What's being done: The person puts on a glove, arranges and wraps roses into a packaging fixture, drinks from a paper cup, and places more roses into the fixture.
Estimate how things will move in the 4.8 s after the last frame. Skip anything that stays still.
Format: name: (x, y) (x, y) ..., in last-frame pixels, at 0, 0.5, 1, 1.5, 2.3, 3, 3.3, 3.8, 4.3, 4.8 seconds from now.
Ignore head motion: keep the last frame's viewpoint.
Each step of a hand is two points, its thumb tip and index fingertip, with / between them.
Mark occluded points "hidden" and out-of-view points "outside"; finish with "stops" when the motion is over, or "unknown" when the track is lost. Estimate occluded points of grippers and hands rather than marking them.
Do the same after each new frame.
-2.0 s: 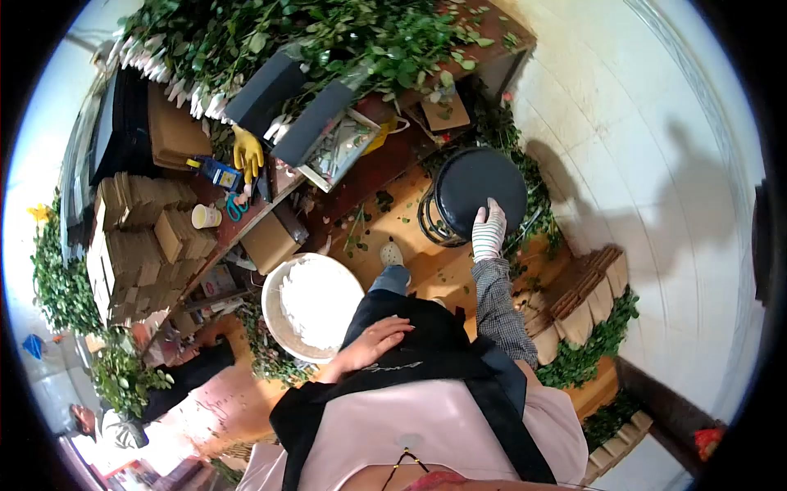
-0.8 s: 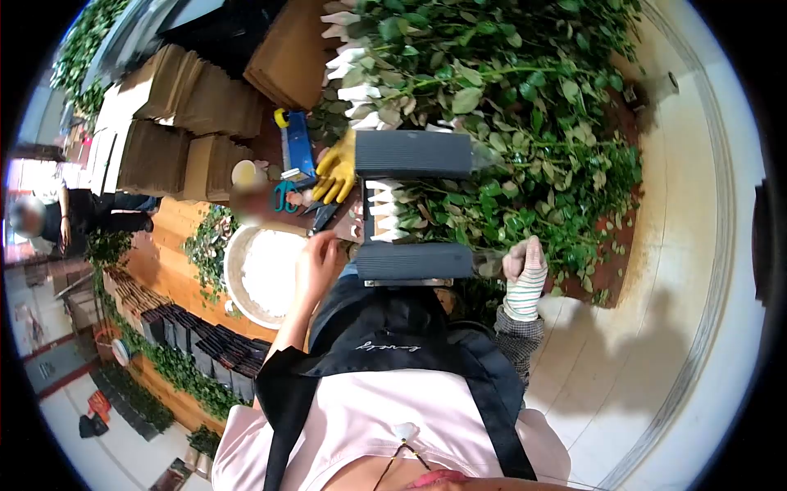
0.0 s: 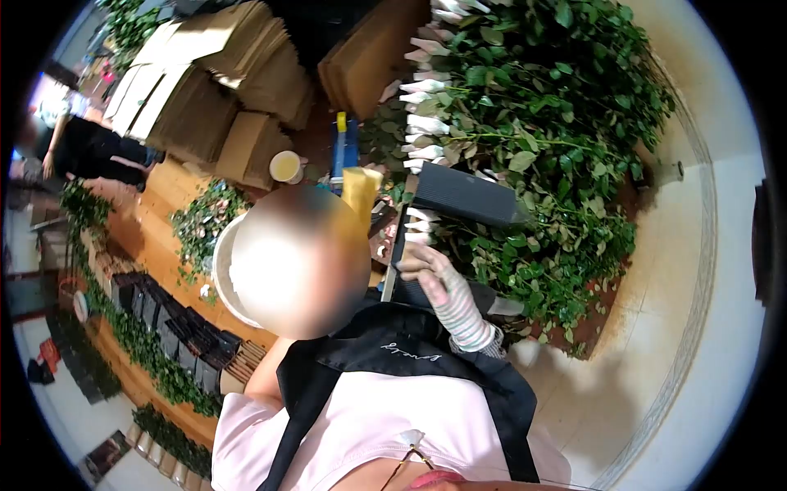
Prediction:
yellow rubber glove: (359, 196) (328, 299) (285, 338) (254, 361) (251, 376) (256, 379) (266, 364) (267, 380) (273, 361) (272, 355)
left hand: (351, 265)/(347, 254) (353, 347)/(337, 338) (280, 345)/(281, 340) (264, 367)/(272, 367) (266, 384)/(270, 391) (276, 379)/(280, 386) (276, 381)/(281, 388) (276, 390)/(282, 396) (275, 386)/(280, 392) (282, 381)/(286, 388)
right hand: (417, 273)/(413, 245) (342, 327)/(342, 307) (308, 349)/(289, 315) (258, 378)/(255, 372) (247, 385)/(245, 380) (249, 392)/(248, 393) (258, 377)/(255, 377) (271, 399)/(259, 396) (261, 376)/(257, 353) (251, 357)/(266, 360)

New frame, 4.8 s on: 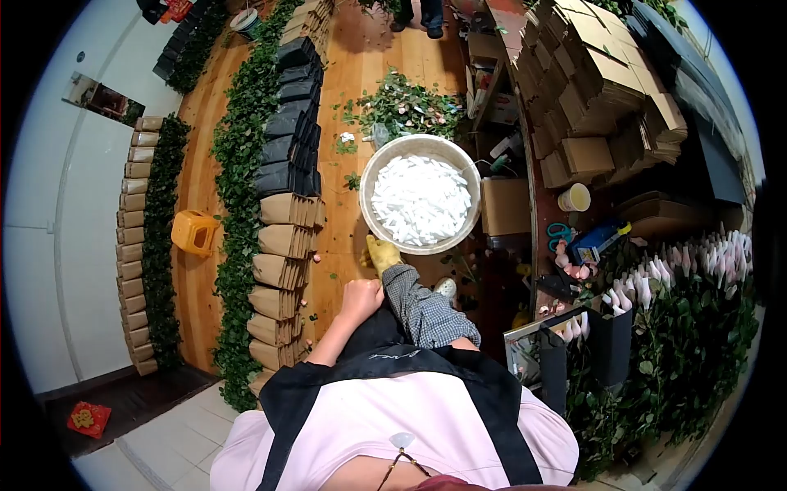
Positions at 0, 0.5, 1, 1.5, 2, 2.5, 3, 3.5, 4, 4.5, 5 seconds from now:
yellow rubber glove: (382, 254) (385, 258) (377, 237) (431, 262) (446, 259) (450, 258) (394, 299) (363, 303) (449, 331) (601, 425) (613, 422)
left hand: (383, 286)/(375, 293) (386, 288)/(376, 295) (385, 266)/(384, 273) (286, 446)/(276, 473) outside/(390, 482) (393, 232)/(402, 234) (395, 277)/(401, 283) (448, 287)/(439, 296) (484, 331)/(463, 337) (566, 317)/(556, 321) (599, 399)/(594, 388)
right hand: (368, 233)/(367, 248) (370, 239)/(367, 249) (369, 211)/(356, 212) (419, 238)/(410, 231) (443, 233)/(435, 226) (462, 225)/(433, 208) (397, 262)/(343, 257) (358, 273)/(317, 264) (460, 292)/(433, 309) (606, 401)/(622, 384) (622, 416)/(621, 377)

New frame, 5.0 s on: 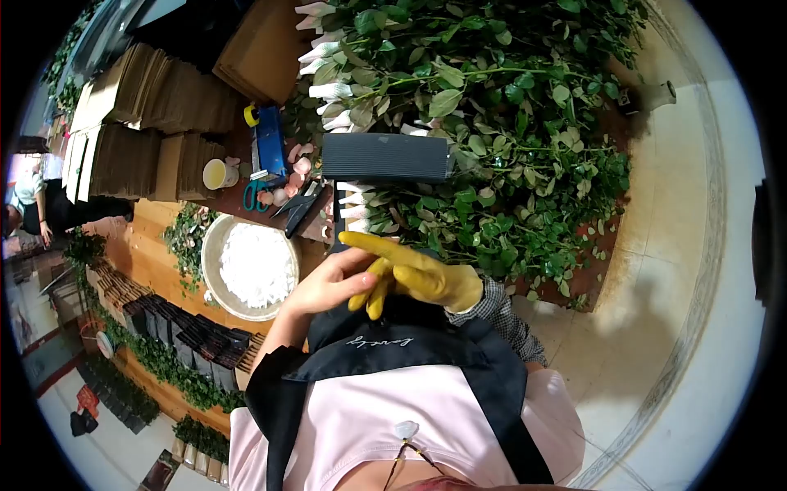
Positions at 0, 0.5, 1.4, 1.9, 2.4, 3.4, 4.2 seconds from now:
yellow rubber glove: (418, 277) (371, 337) (344, 330) (346, 298) (338, 328) (383, 231) (404, 236)
left hand: (374, 278)/(388, 249) (361, 333)/(389, 301) (318, 326)/(361, 282) (334, 302)/(364, 230) (330, 338)/(385, 286) (312, 242)/(328, 223) (349, 238)/(345, 240)
right hand: (403, 271)/(347, 238) (315, 369)/(282, 302) (292, 361)/(270, 284) (282, 299)/(263, 240) (287, 353)/(261, 276) (338, 233)/(326, 213) (382, 239)/(389, 235)

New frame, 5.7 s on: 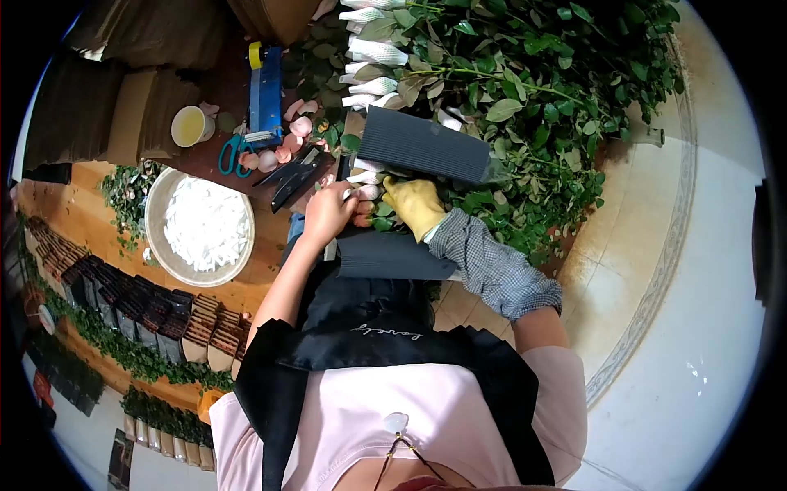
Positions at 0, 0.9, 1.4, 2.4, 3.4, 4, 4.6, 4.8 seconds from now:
yellow rubber glove: (416, 205) (418, 199) (422, 197) (410, 220) (410, 216) (400, 202) (421, 203) (416, 205)
bunch of white mesh bud sleeves: (359, 182) (337, 181) (202, 258) hidden hidden hidden hidden hidden
left hand: (358, 197)/(347, 196) (346, 177)/(335, 181) (210, 251)/(202, 248) (332, 208)/(338, 199) (355, 224)/(358, 208) (357, 218)/(360, 206) (385, 209)/(375, 202) (386, 212)/(374, 207)
right hand: (389, 198)/(389, 179) (384, 184)/(396, 175) (390, 175)/(395, 169) (384, 217)/(392, 211) (378, 214)/(384, 204) (375, 186)/(377, 184) (388, 191)/(389, 182) (383, 180)/(383, 171)

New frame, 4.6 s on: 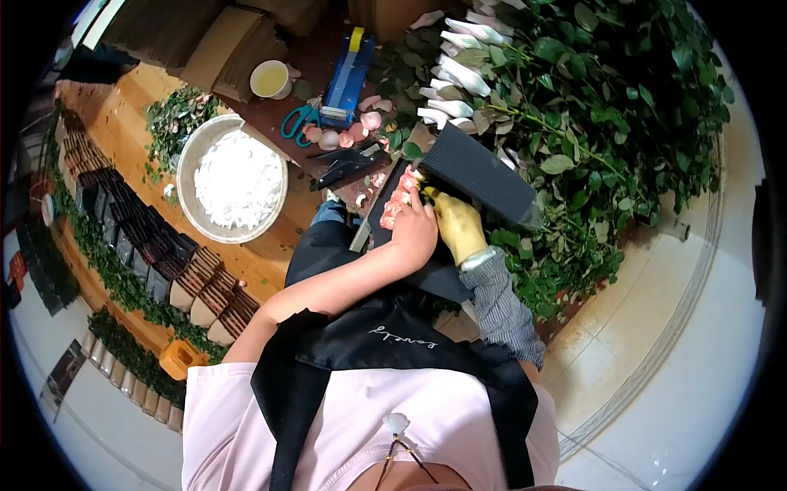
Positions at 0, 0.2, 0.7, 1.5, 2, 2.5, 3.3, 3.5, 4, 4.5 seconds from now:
yellow rubber glove: (459, 226) (457, 225) (453, 222) outside hidden (665, 393) (499, 278) (456, 234) stops
black corrugated sheet: hidden hidden hidden hidden hidden (747, 199) (489, 158) (475, 164) (498, 157) (464, 183)
left hand: (424, 221)/(416, 212) (423, 225)/(414, 217) (427, 216)/(418, 203) (434, 213)/(422, 176) (435, 215)/(418, 200) (426, 221)/(419, 210) (378, 204)/(372, 206) (377, 202)/(373, 197) (444, 218)/(459, 193) (461, 198)/(471, 174)

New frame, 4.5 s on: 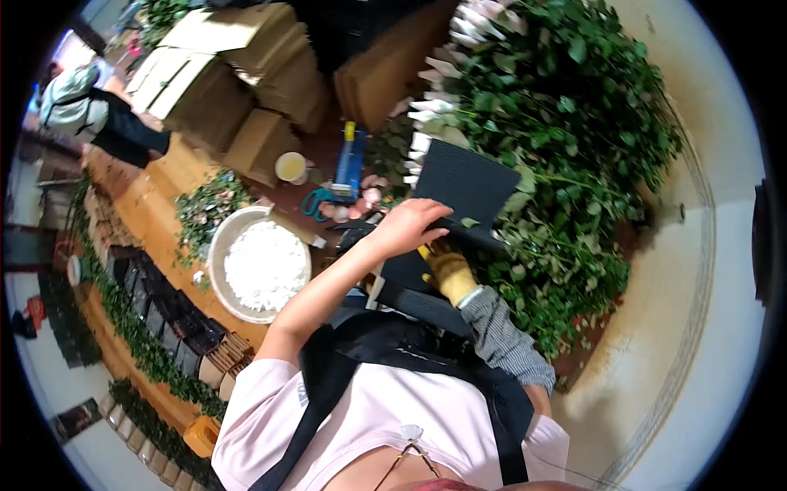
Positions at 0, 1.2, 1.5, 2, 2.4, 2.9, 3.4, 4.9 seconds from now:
yellow rubber glove: (450, 273) (447, 271) (451, 277) (440, 263) (450, 266) (454, 328) (506, 318) (507, 333)
small brown cardboard strip: hidden (289, 192) (414, 250) (412, 261) (421, 253) stops
rose with white mesh sleeve: hidden hidden hidden hidden hidden hidden (510, 295) (477, 311)
left hand: (441, 230)/(444, 210) (287, 209)/(286, 198) (410, 243)/(411, 251) (407, 251)/(394, 253) (416, 269)/(408, 262) (415, 292)/(411, 278) (415, 295)/(415, 280) (414, 265)/(413, 262)
right hand: (426, 277)/(421, 242) (427, 275)/(422, 241) (432, 272)/(426, 257) (424, 266)/(424, 249) (426, 261)/(429, 241) (436, 324)/(444, 312) (492, 301)/(502, 286) (498, 308)/(494, 306)

